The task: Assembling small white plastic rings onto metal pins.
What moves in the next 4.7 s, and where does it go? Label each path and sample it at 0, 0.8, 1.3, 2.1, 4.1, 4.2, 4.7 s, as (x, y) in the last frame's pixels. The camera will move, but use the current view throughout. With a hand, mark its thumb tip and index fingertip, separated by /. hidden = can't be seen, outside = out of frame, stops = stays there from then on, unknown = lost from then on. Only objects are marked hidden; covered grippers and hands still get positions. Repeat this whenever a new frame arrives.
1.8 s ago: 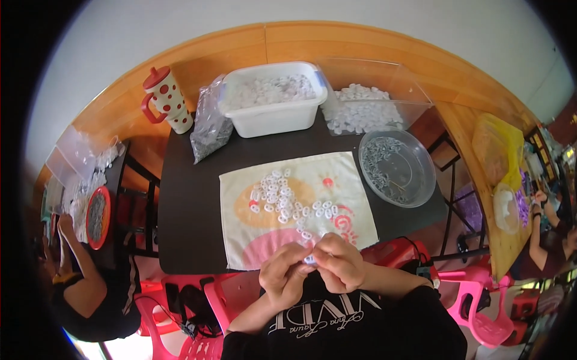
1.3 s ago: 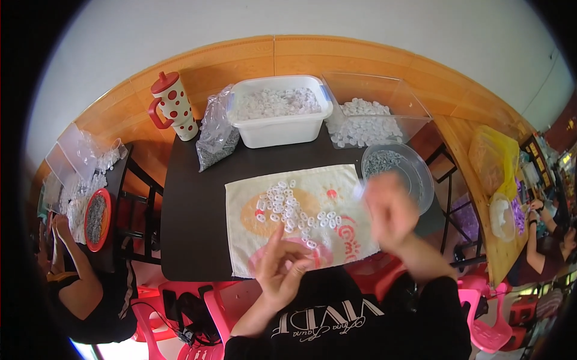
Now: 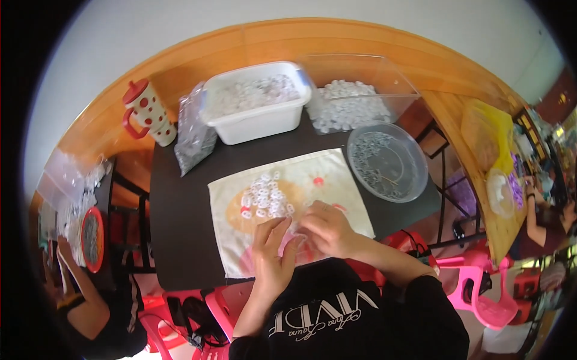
small white plastic insert: hidden (287, 229) (297, 232) (313, 237) (307, 240) stops
left hand: (294, 239)/(289, 220) (285, 231)/(285, 220) (283, 236)/(288, 224) (308, 234)/(310, 225) (305, 244)/(300, 226) stops
right hand: (308, 228)/(303, 221) (315, 223)/(312, 218) (315, 229)/(310, 226) (396, 182)/(395, 178) (314, 232)/(307, 226) (314, 228)/(304, 222) (305, 232)/(300, 230)

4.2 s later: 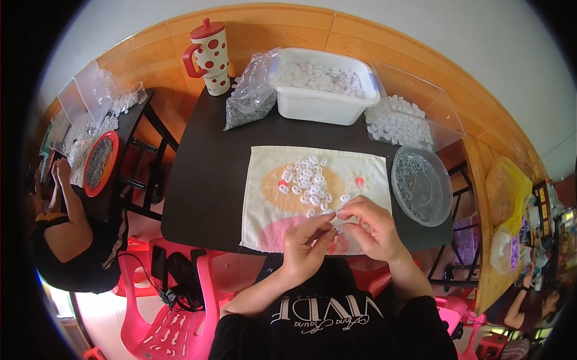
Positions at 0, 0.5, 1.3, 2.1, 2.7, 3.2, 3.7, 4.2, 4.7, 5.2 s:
small white plastic insert: (337, 230) (336, 230) (310, 219) (326, 224) (313, 218) (319, 218) (330, 224) stops
left hand: (332, 234)/(334, 215) (331, 235)/(332, 216) (304, 223)/(307, 211) (322, 228)/(326, 214) (308, 222)/(311, 209) (313, 222)/(317, 209) (325, 231)/(329, 216) stops
right hand: (349, 222)/(344, 213) (339, 223)/(337, 220) (338, 231)/(337, 227) (348, 225)/(345, 218) (327, 235)/(327, 230) (335, 230)/(331, 222) (345, 220)/(337, 212) (345, 223)/(337, 214) (344, 224)/(334, 215) (340, 226)/(334, 216)

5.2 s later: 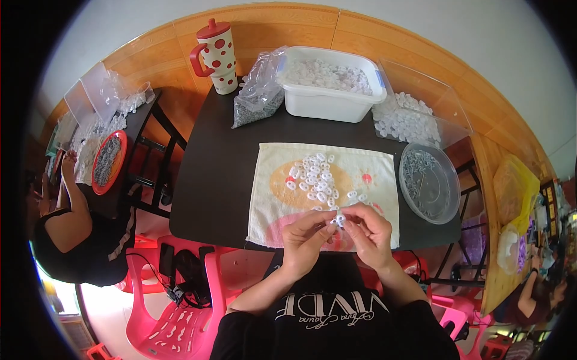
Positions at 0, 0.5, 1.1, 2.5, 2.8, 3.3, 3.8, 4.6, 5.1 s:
small white plastic insert: (335, 221) (338, 225) (340, 228) (341, 235) (342, 237) hidden hidden hidden hidden
white oval plastic ring shell: (340, 220) (341, 223) (342, 228) (342, 235) (343, 237) (341, 238) (344, 237) hidden hidden
left hand: (332, 229)/(334, 214) (336, 232)/(337, 214) (332, 234)/(336, 222) (335, 240)/(339, 228) (335, 240)/(338, 228) (339, 242)/(341, 236) (338, 242)/(340, 232) (320, 232)/(324, 219) (329, 226)/(334, 217)
right hand: (347, 223)/(340, 213) (345, 230)/(341, 219) (343, 236)/(342, 220) (346, 243)/(343, 226) (345, 244)/(342, 228) (345, 245)/(344, 232) (351, 237)/(349, 229) (337, 187)/(337, 182) (343, 228)/(341, 222)

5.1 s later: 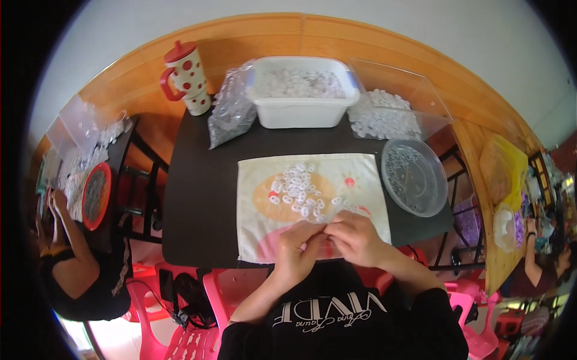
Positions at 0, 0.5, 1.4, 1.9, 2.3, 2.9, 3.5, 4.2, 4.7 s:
right hand: (332, 235)/(329, 230) (361, 203)/(358, 198) (348, 216)/(346, 210) (413, 200)/(413, 197) (415, 194)/(410, 189) (343, 220)/(342, 219) (332, 226)/(330, 225) (333, 225)/(334, 225) (329, 224)/(330, 225)

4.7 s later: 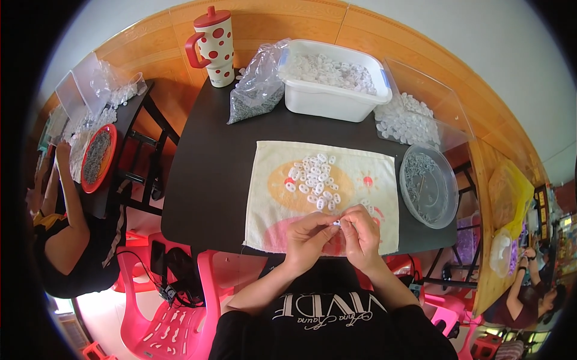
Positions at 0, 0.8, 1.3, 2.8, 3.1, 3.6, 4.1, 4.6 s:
white oval plastic ring shell: hidden hidden (369, 218) (350, 226) (342, 230) hidden hidden hidden
left hand: (334, 229)/(337, 218) (332, 228)/(334, 218) (335, 228)/(338, 218) (342, 234)/(346, 223) (336, 235)/(341, 223) (326, 237)/(339, 227) (319, 244)/(329, 235) (318, 245)/(326, 240)
right hand: (343, 220)/(344, 222) (375, 215)/(374, 207) (368, 220)/(369, 217) (355, 230)/(355, 225) (351, 232)/(350, 229) (349, 240)/(344, 233) (337, 256)/(341, 251) (336, 256)/(340, 251)

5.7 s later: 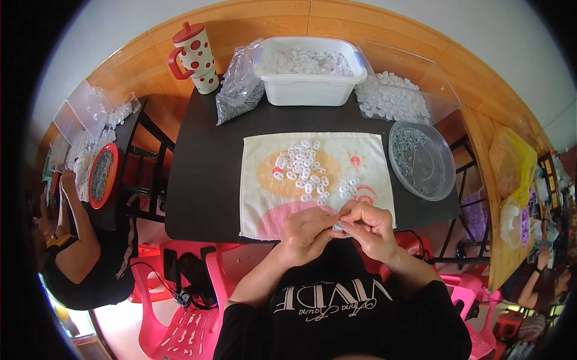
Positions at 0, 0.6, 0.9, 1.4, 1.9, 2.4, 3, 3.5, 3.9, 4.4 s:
white oval plastic ring shell: (338, 227) (390, 143) hidden hidden hidden hidden hidden hidden hidden hidden
small white plastic insert: hidden hidden hidden hidden (318, 164) (318, 211) (332, 209) (344, 208) (347, 211) hidden
left hand: (341, 231)/(339, 216) (331, 232)/(333, 214) (307, 219)/(303, 200) (303, 212)/(287, 186) (301, 210)/(295, 188) (319, 202)/(322, 196) (332, 212)/(339, 202) (341, 214)/(343, 188) stops
right hand: (343, 226)/(344, 226) (400, 145)/(400, 143) (384, 136)/(377, 127) (343, 165)/(335, 152) (329, 177)/(325, 171) (400, 176)/(402, 172) (418, 172)/(418, 169) (351, 200)/(352, 201) (348, 204)/(350, 202) (349, 213)/(349, 209)

